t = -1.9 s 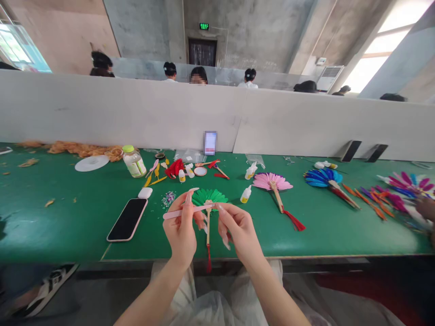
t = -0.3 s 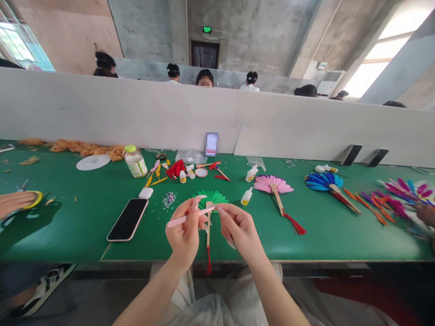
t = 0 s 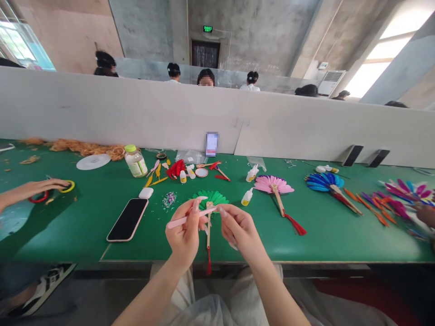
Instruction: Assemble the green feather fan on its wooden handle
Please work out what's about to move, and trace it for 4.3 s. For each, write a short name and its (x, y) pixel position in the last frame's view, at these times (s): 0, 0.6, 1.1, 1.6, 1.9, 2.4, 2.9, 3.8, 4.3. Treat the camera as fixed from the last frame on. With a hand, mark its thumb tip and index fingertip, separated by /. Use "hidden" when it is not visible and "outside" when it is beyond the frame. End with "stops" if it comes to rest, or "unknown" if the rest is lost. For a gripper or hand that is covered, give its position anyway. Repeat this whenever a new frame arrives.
pink tweezers: (190, 217) (190, 211) (193, 193) (198, 176) (197, 168) (199, 161) stops
left hand: (196, 207)/(201, 201) (196, 202)/(200, 196) (196, 184)/(201, 181) (199, 169)/(204, 168) (197, 161)/(202, 161) (202, 155)/(208, 155) stops
right hand: (222, 210)/(214, 214) (220, 205)/(213, 208) (217, 192)/(212, 195) (216, 181)/(211, 184) (215, 176)/(210, 177) (215, 171)/(210, 175) (214, 173)/(211, 175) (214, 173)/(213, 176) (214, 175)/(212, 179)

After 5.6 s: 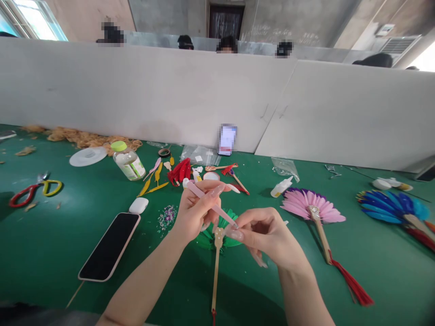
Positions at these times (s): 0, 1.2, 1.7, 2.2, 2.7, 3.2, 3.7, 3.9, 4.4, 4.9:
pink tweezers: (209, 202) (203, 208) (205, 212) (205, 210) (207, 210) (204, 207) (201, 207) (202, 209) (203, 211) (202, 215)
left hand: (217, 190)/(229, 190) (215, 202)/(227, 191) (223, 206)/(233, 195) (220, 206)/(232, 196) (220, 205)/(233, 195) (217, 202)/(228, 193) (209, 200)/(221, 192) (210, 200)/(223, 194) (214, 206)/(227, 199) (213, 210)/(224, 203)
right hand: (233, 237)/(231, 237) (236, 223)/(227, 220) (234, 218)/(229, 220) (235, 220)/(227, 225) (235, 221)/(227, 221) (237, 220)/(227, 224) (242, 223)/(231, 220) (239, 226)/(226, 219) (240, 230)/(229, 221) (246, 231)/(233, 225)

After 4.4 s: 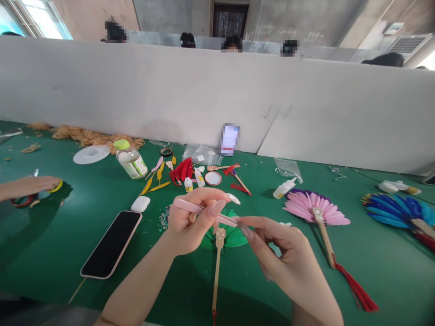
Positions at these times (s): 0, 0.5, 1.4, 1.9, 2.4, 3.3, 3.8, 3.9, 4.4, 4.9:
right hand: (243, 232)/(232, 222) (249, 234)/(236, 227) (249, 231)/(233, 228) (246, 229)/(235, 230) (246, 229)/(235, 229) (247, 229)/(234, 227) (248, 230)/(233, 230) (247, 230)/(234, 233) (245, 232)/(237, 240) (249, 234)/(236, 238)

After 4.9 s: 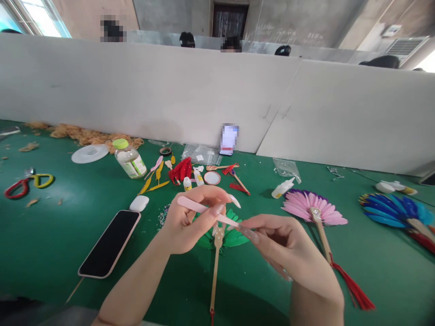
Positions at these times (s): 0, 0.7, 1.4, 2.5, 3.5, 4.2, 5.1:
right hand: (247, 232)/(233, 235) (245, 229)/(234, 237) (244, 226)/(231, 229) (244, 224)/(232, 224) (244, 223)/(232, 223) (247, 223)/(237, 226) (246, 224)/(233, 218)

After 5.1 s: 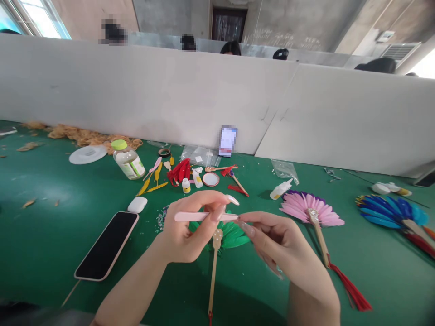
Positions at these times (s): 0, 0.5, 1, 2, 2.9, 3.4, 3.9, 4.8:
pink tweezers: (206, 216) (202, 211) (221, 225) hidden hidden hidden (185, 177) (212, 169)
left hand: (217, 212)/(229, 201) (214, 203)/(235, 194) (236, 224)/(232, 235) (237, 222)/(226, 239) (171, 206)/(165, 217) (169, 210)/(163, 217) (183, 178)/(191, 179) (218, 173)/(212, 177)
right hand: (244, 225)/(231, 220) (245, 220)/(233, 216) (240, 220)/(235, 203) (240, 224)/(230, 197) (237, 211)/(227, 213) (242, 210)/(233, 211) (245, 208)/(239, 216) (245, 209)/(235, 208)

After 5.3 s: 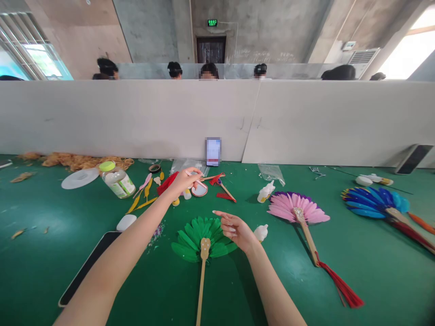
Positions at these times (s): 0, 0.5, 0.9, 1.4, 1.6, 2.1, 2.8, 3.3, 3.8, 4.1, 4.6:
pink tweezers: (198, 181) (185, 203) (177, 203) (165, 219) (172, 222) (179, 225) (178, 208) (179, 204) (185, 205) (185, 206) (166, 212)
left hand: (202, 176)/(202, 177) (191, 189)/(197, 184) (177, 183)/(187, 184) (180, 222)/(184, 211) (188, 225)/(194, 211) (196, 224)/(202, 213) (182, 193)/(190, 208) (181, 189)/(188, 205) (189, 188)/(193, 207) (191, 189)/(192, 208) (166, 197)/(176, 210)
right hand: (224, 220)/(218, 214) (209, 216)/(206, 211) (211, 211)/(208, 210) (221, 197)/(216, 216) (221, 196)/(217, 217) (217, 197)/(219, 222) (221, 202)/(211, 226) (221, 216)/(220, 223) (212, 221)/(209, 205) (212, 220)/(201, 208) (216, 218)/(202, 218)

